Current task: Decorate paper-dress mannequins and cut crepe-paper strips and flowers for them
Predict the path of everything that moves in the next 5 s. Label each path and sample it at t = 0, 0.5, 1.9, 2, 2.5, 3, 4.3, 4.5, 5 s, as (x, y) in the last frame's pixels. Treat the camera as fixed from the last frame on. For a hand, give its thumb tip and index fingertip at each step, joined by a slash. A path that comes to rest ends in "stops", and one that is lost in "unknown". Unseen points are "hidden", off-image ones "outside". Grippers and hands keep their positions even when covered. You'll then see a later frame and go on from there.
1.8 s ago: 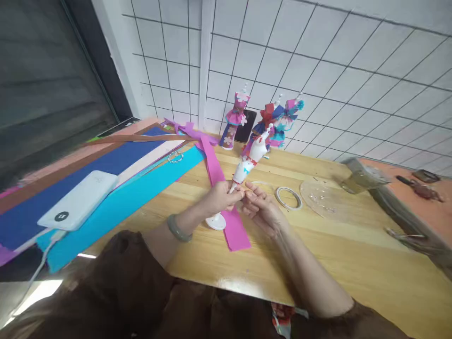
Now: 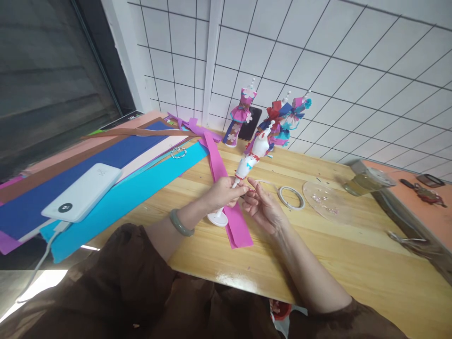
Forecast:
white mini mannequin with red and blue paper remnants: (242, 174) (240, 172) (227, 165) (225, 163) (219, 155) (230, 158) (251, 180) stops
left hand: (252, 189)/(245, 189) (252, 187)/(246, 191) (236, 175)/(246, 176) (235, 173)/(245, 174) (222, 164)/(234, 159) (232, 163)/(234, 169) (251, 191)/(245, 189) stops
right hand: (260, 183)/(251, 180) (252, 190)/(251, 187) (273, 180)/(268, 187) (269, 183)/(267, 183) (273, 185)/(270, 191) (269, 188)/(267, 186) (255, 192)/(254, 188) (256, 190)/(255, 189) (253, 191)/(251, 184)

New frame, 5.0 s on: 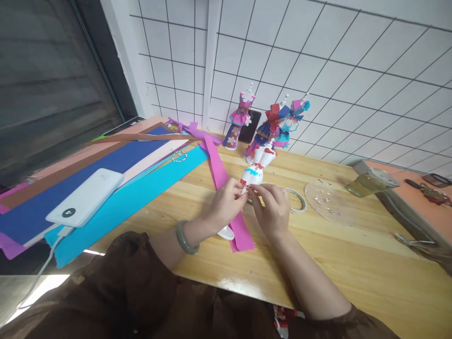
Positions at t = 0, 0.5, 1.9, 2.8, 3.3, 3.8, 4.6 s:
white mini mannequin with red and blue paper remnants: (249, 183) (248, 183) (248, 183) (232, 171) (233, 169) (242, 177) (242, 179)
black and yellow thread snips: hidden hidden hidden (248, 200) (249, 195) (259, 190) (255, 190)
left hand: (249, 193)/(243, 191) (251, 194)/(243, 192) (248, 194)/(243, 194) (240, 178)/(229, 177) (235, 175)/(230, 175) (242, 187)/(239, 186) (243, 187)/(240, 186)
right hand: (253, 194)/(251, 187) (254, 193)/(251, 189) (251, 193)/(249, 190) (253, 201)/(254, 209) (251, 196)/(247, 197) (254, 195)/(259, 189) (252, 195)/(254, 188)

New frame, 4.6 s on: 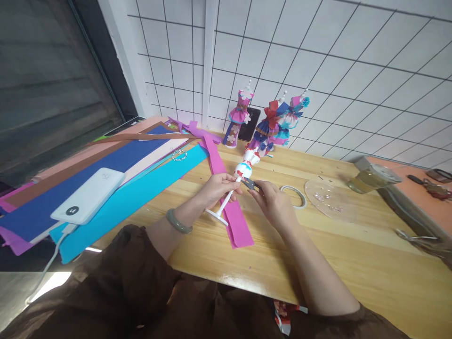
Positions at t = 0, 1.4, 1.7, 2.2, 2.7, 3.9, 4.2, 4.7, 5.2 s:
white mini mannequin with red and blue paper remnants: (241, 176) (238, 178) (239, 180) (240, 183) (240, 185) (242, 187) (235, 173) (241, 168) (253, 182)
black and yellow thread snips: (254, 187) (257, 187) (253, 189) (253, 191) (253, 193) (261, 186) (261, 191) (254, 204) (254, 204)
left hand: (242, 184)/(239, 183) (241, 184)/(239, 185) (241, 186)/(239, 187) (241, 190)/(239, 191) (243, 193)/(239, 193) (245, 194)/(241, 196) (238, 180)/(235, 180) (241, 178)/(239, 175) (255, 194)/(250, 190)
right hand: (252, 192)/(253, 185) (253, 193)/(253, 186) (252, 194)/(252, 187) (252, 196)/(252, 189) (250, 197)/(248, 191) (256, 190)/(253, 185) (255, 196)/(255, 189) (251, 193)/(250, 199) (254, 187)/(251, 197)

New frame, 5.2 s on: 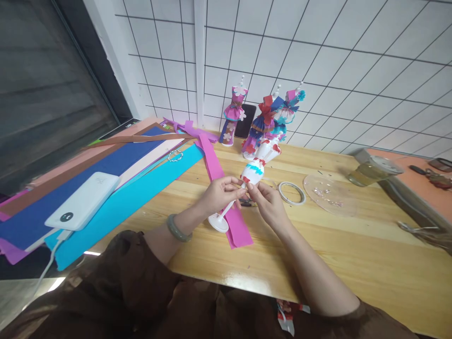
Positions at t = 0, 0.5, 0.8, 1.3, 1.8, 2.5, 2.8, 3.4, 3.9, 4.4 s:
long magenta crepe-paper strip: (216, 173) (216, 173) (216, 173) (224, 172) stops
right hand: (249, 185)/(248, 196) (250, 183)/(250, 197) (248, 187)/(246, 194) (252, 186)/(250, 190) (252, 186)/(251, 188) (251, 186)/(254, 192) (252, 185)/(247, 186) (252, 186)/(250, 190) (253, 185)/(249, 189) (251, 187)/(251, 193)

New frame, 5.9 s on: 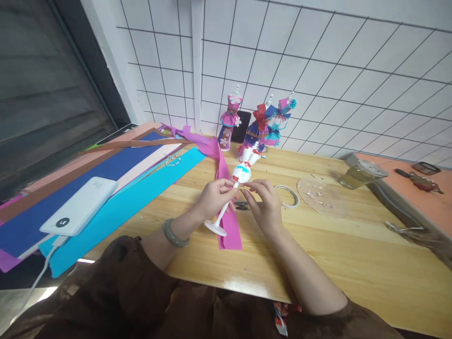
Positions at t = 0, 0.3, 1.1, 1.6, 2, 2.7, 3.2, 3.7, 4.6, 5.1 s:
white mini mannequin with red and blue paper remnants: (239, 181) (241, 183) (240, 182) (241, 183) (240, 182) (242, 182) (234, 176) (231, 171) (242, 182) (240, 181)
left hand: (242, 189)/(238, 188) (243, 194)/(241, 192) (243, 194)/(240, 192) (243, 192)/(241, 192) (239, 189)/(240, 190) (243, 192)/(241, 192) (234, 182)/(236, 183) (229, 177)/(234, 178) (246, 190)/(243, 197) (241, 183)/(235, 181)
right hand: (245, 192)/(242, 185) (246, 192)/(242, 189) (247, 192)/(242, 187) (248, 191)/(244, 189) (251, 193)/(247, 191) (249, 192)/(245, 189) (247, 194)/(242, 192) (256, 186)/(251, 182) (248, 190)/(245, 192) (244, 192)/(243, 195)

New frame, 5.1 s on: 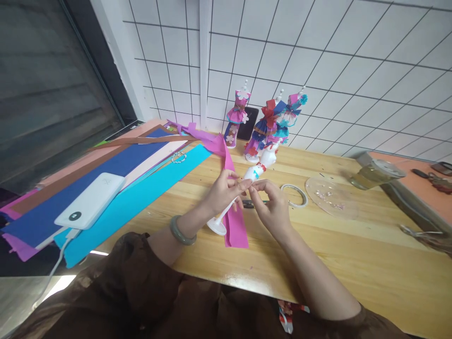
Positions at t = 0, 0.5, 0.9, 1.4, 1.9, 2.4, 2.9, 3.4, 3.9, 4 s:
white mini mannequin with red and blue paper remnants: (248, 180) (241, 179) (229, 171) (241, 176) (237, 175) (228, 175) (241, 181) (238, 180) (242, 182) (244, 182)
small red crepe-paper scrap: hidden (243, 184) (242, 181) (243, 185) (247, 189) (252, 197) (246, 197) hidden hidden hidden
left hand: (250, 181)/(242, 180) (236, 171)/(238, 181) (226, 164)/(231, 175) (234, 170)/(238, 178) (236, 169)/(238, 180) (231, 178)/(231, 178) (236, 170)/(243, 183) (235, 170)/(241, 185) (236, 171)/(245, 187) (238, 173)/(245, 188)
right hand: (252, 191)/(251, 194) (249, 191)/(247, 195) (250, 191)/(247, 193) (250, 187)/(245, 187) (249, 191)/(247, 194) (257, 187)/(251, 188) (249, 188)/(248, 182) (246, 192)/(244, 196) (248, 191)/(248, 187) (248, 191)/(248, 187)

